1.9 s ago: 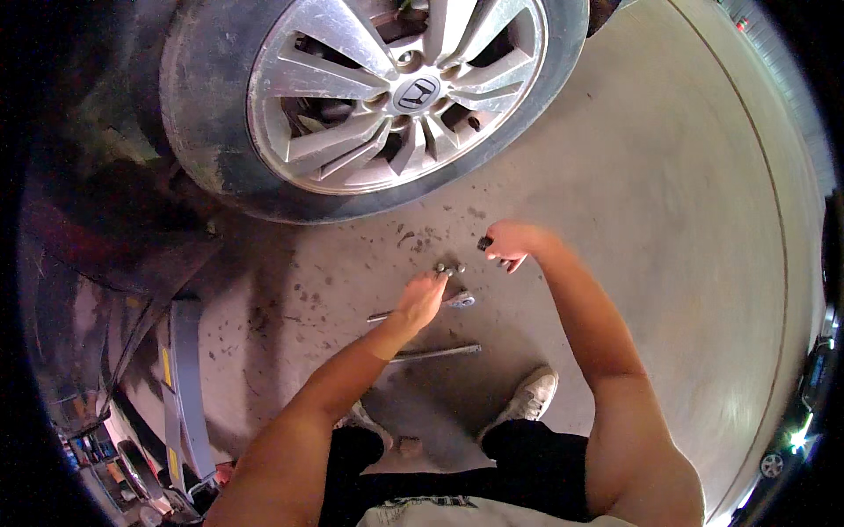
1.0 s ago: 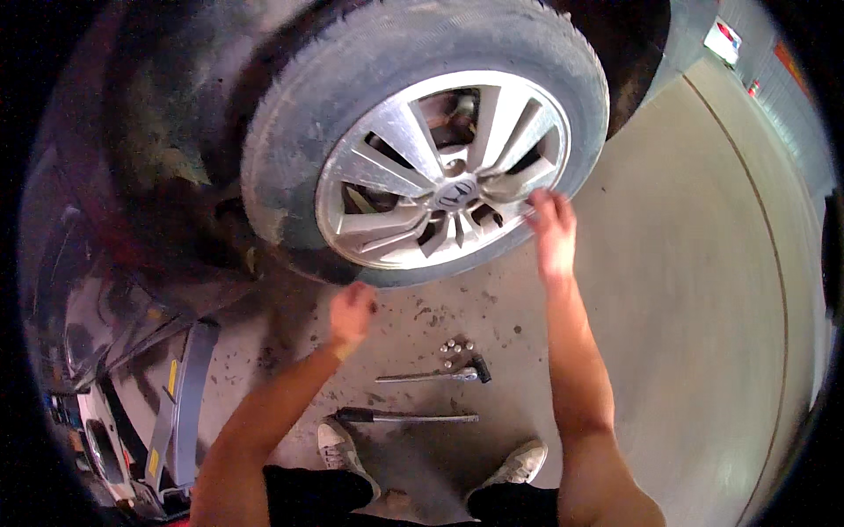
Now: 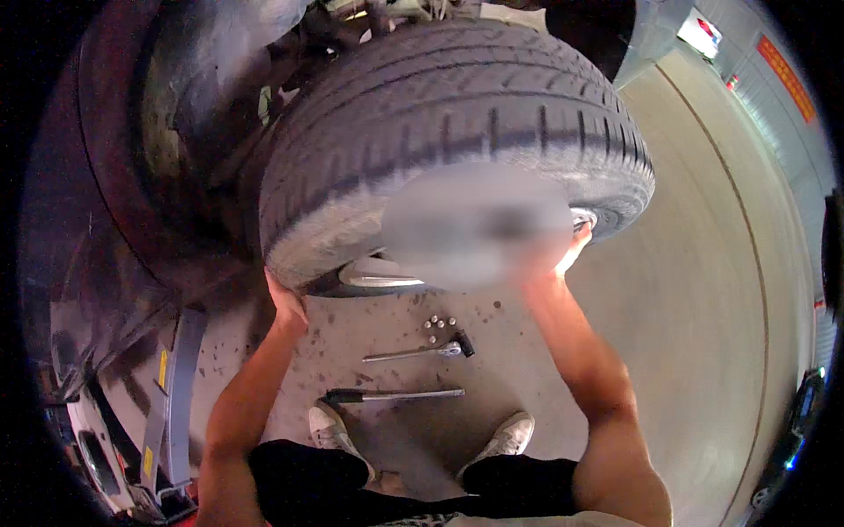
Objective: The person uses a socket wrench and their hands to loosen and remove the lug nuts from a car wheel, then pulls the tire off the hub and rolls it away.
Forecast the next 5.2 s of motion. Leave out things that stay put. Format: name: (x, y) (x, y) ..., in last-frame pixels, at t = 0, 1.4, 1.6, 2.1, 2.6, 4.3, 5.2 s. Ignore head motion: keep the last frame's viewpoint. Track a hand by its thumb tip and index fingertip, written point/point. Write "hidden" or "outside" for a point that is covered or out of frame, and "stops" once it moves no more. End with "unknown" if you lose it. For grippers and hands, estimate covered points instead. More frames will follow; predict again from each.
car wheel with silver alloy rim: (455, 165) (679, 241) (654, 246) (676, 200) (682, 270) (638, 202) (540, 41)
left hand: (266, 260)/(282, 246) (708, 269)/(662, 201) (687, 275)/(634, 211) (610, 187)/(570, 185) (628, 309)/(582, 293) (644, 269)/(546, 266) (549, 42)/(506, 51)
right hand: (590, 221)/(555, 206) (745, 312)/(712, 310) (723, 303)/(691, 305) (671, 232)/(709, 262) (703, 296)/(721, 287) (671, 284)/(660, 266) (588, 60)/(594, 48)

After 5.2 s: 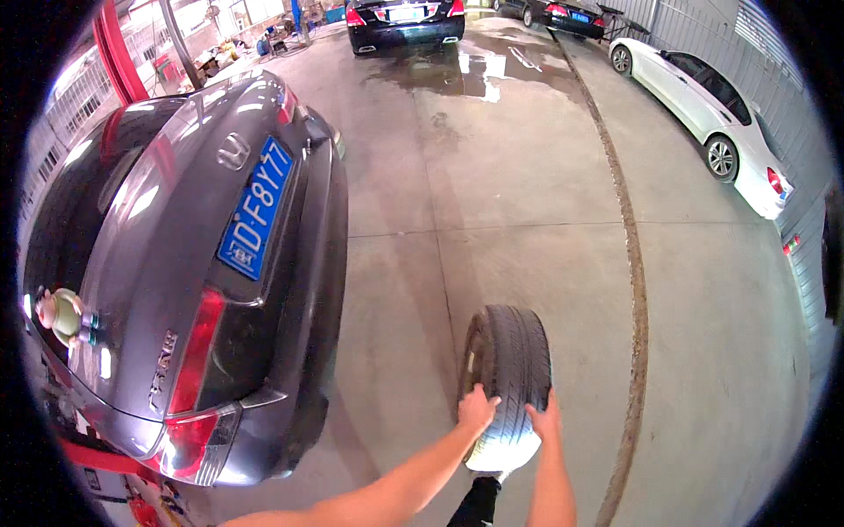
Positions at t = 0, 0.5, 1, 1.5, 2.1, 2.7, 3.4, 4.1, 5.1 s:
car wheel with silver alloy rim: (506, 385) (488, 318) (486, 236) (456, 172) (452, 144) (437, 143) stops
left hand: (499, 399)/(478, 387) (487, 374)/(454, 374) (477, 252)/(451, 245) (456, 193)/(428, 191) (462, 137)/(441, 149) (438, 147)/(414, 158) (435, 145)/(418, 151) stops
right hand: (525, 408)/(554, 389) (514, 366)/(528, 347) (510, 261)/(528, 252) (462, 159)/(470, 152) (468, 134)/(479, 131) (448, 140)/(464, 136) (459, 151)/(474, 145) (445, 139)/(444, 135) (442, 137)/(439, 135)

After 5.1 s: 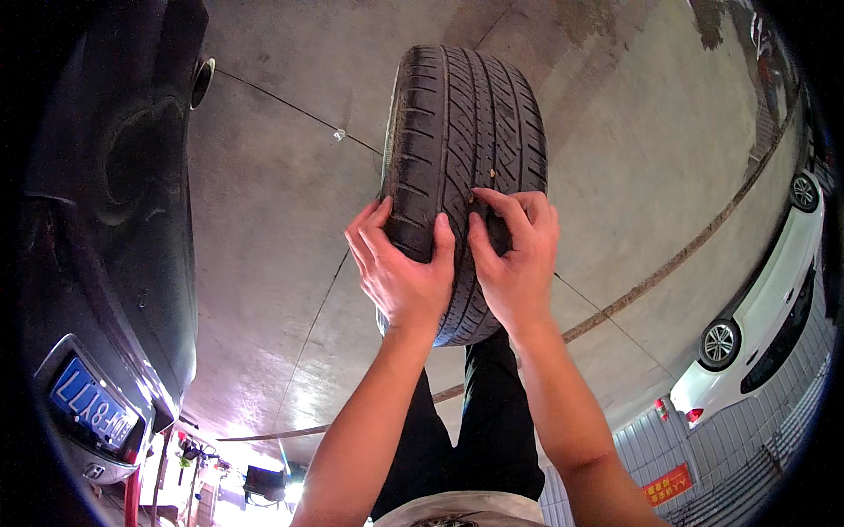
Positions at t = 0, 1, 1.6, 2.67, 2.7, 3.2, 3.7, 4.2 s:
car wheel with silver alloy rim: (463, 191) (448, 208) (444, 218) (459, 194) (461, 189) (550, 56) outside outside
left hand: (440, 219)/(384, 201) (403, 257)/(390, 218) (426, 244)/(392, 212) (446, 142)/(422, 135) (436, 116)/(422, 116) (369, 232)/(354, 214) (601, 69)/outside unknown
right hand: (479, 222)/(486, 198) (486, 220)/(482, 213) (493, 209)/(478, 215) (540, 218)/(558, 216) (547, 202)/(564, 204) (555, 156)/(606, 148) (676, 1)/(664, 16) unknown

